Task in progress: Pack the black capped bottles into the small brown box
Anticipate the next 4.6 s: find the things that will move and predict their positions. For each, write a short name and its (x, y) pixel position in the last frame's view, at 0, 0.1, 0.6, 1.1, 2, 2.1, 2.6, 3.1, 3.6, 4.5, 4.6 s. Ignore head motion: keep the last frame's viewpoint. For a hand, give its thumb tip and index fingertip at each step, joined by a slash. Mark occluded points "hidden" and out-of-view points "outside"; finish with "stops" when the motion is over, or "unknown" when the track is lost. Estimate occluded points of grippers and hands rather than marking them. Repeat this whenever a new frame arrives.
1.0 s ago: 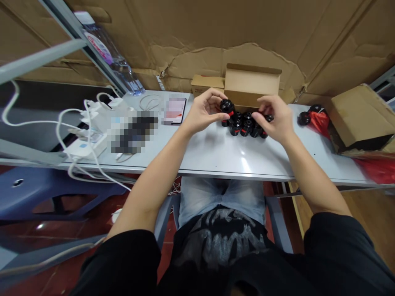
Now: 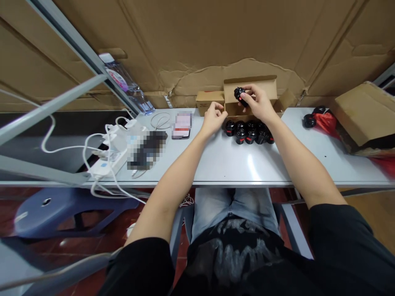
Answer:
black capped bottle with red label: (241, 96) (241, 95) (244, 99) (239, 100) (240, 102) (240, 102) (239, 103) (239, 103) (240, 103) (235, 100) (235, 102)
right hand: (236, 94)/(236, 90) (235, 93)/(236, 85) (235, 106)/(235, 92) (234, 108)/(231, 95) (236, 111)/(235, 97) (235, 111)/(235, 96) (236, 110)/(235, 95) (235, 111)/(235, 94) (235, 111)/(237, 96) (231, 110)/(234, 95) (230, 110)/(234, 95)

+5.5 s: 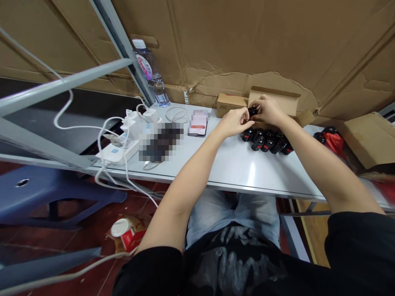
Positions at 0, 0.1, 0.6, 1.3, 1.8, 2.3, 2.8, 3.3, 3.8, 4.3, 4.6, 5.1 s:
black capped bottle with red label: (247, 134) (247, 134) (245, 134) (255, 117) (261, 117) (270, 112) (266, 115) (267, 115) (262, 118) stops
left hand: (253, 124)/(248, 123) (253, 133)/(246, 128) (246, 136)/(245, 130) (259, 118)/(249, 113) (256, 117)/(252, 111) (249, 108)/(246, 108) (252, 115)/(247, 116) (255, 116)/(251, 115) (257, 118)/(252, 113) (257, 118)/(253, 113) (255, 120)/(252, 113) (254, 119)/(252, 113)
right hand: (252, 120)/(249, 110) (253, 121)/(248, 112) (256, 122)/(249, 114) (253, 125)/(253, 117) (254, 123)/(258, 116) (262, 113)/(266, 111) (259, 119)/(262, 110) (260, 117)/(263, 111) (254, 125)/(258, 114) (257, 122)/(261, 113) stops

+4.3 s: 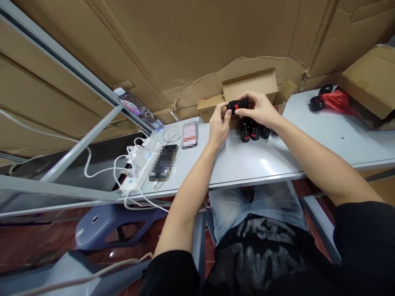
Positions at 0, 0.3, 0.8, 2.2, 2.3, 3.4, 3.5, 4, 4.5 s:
black capped bottle with red label: (245, 134) (245, 134) (245, 134) (245, 134) (245, 134) (227, 109) (226, 108) (229, 101) (230, 103)
left hand: (231, 110)/(230, 105) (232, 112)/(230, 106) (231, 112)/(230, 106) (222, 109)/(224, 109) (224, 110)/(226, 110) (223, 110)/(220, 108) (220, 109)/(219, 107) (214, 104)/(218, 102) (230, 112)/(225, 105)
right hand: (233, 114)/(236, 103) (234, 110)/(235, 102) (235, 113)/(235, 104) (227, 117)/(232, 108) (229, 119)/(232, 112) (217, 110)/(228, 108) (219, 113)/(224, 108) (225, 116)/(224, 102) (229, 106)/(228, 100)

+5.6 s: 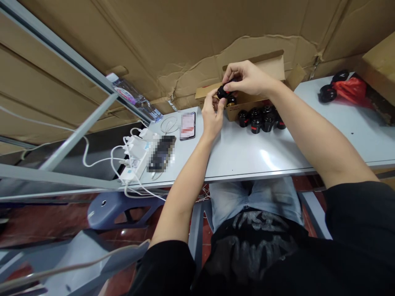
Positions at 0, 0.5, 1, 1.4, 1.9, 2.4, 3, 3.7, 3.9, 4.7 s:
black capped bottle with red label: (226, 93) (226, 92) (225, 93) (225, 94) (224, 93) (230, 90) (243, 91) (242, 98) (241, 99) hidden
black capped bottle with red label: (243, 118) (243, 118) (243, 118) (243, 118) (243, 118) (243, 118) (243, 118) (243, 118) (244, 118) (230, 96)
right hand: (222, 96)/(227, 85) (224, 99)/(229, 86) (228, 106)/(234, 87) (227, 105)/(233, 88) (224, 100)/(232, 86) (226, 100)/(226, 86) (237, 103)/(239, 89) (242, 101)/(237, 102) (240, 100)/(238, 102) (225, 93)/(221, 91)

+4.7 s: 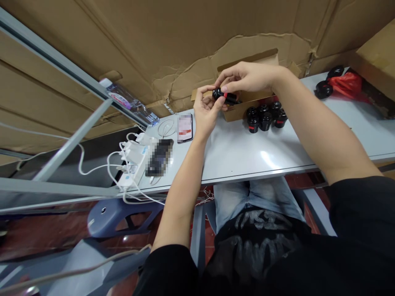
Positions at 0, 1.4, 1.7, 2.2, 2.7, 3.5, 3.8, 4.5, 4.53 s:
black capped bottle with red label: (225, 96) (230, 84) (228, 83) (229, 92) (228, 84) (237, 84) (239, 86) (236, 97) (236, 97)
left hand: (224, 96)/(220, 86) (217, 98)/(221, 99) (218, 98)/(222, 101) (222, 98)/(223, 105) (222, 99)/(224, 105) (222, 99)/(220, 101) (224, 101)/(221, 102) (228, 104)/(225, 102) (229, 105)/(226, 102)
right hand: (220, 93)/(215, 91) (227, 91)/(226, 77) (231, 88)/(224, 77) (226, 90)/(224, 83) (230, 87)/(224, 79) (235, 87)/(233, 81) (236, 90)/(233, 83) (236, 99)/(236, 94) (236, 98)/(236, 94)

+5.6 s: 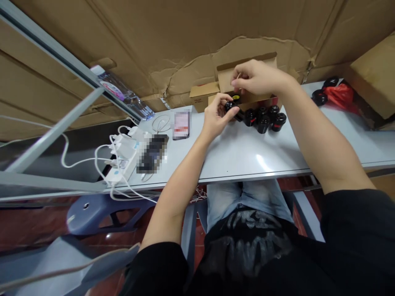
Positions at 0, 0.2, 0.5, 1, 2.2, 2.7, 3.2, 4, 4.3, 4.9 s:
black capped bottle with red label: (234, 110) (228, 104) (233, 103) (231, 100) (252, 83) (255, 86) (258, 84) (249, 88) stops
left hand: (238, 107)/(232, 102) (229, 99)/(229, 95) (225, 101)/(228, 92) (223, 98)/(228, 92) unknown
right hand: (232, 86)/(233, 89) (221, 105)/(222, 96) (226, 99)/(225, 92) (226, 109)/(226, 94) (242, 95)/(247, 77) (244, 91)/(248, 77) (247, 93)/(249, 79) (245, 99)/(245, 86) (244, 102)/(244, 89) (249, 100)/(244, 89)

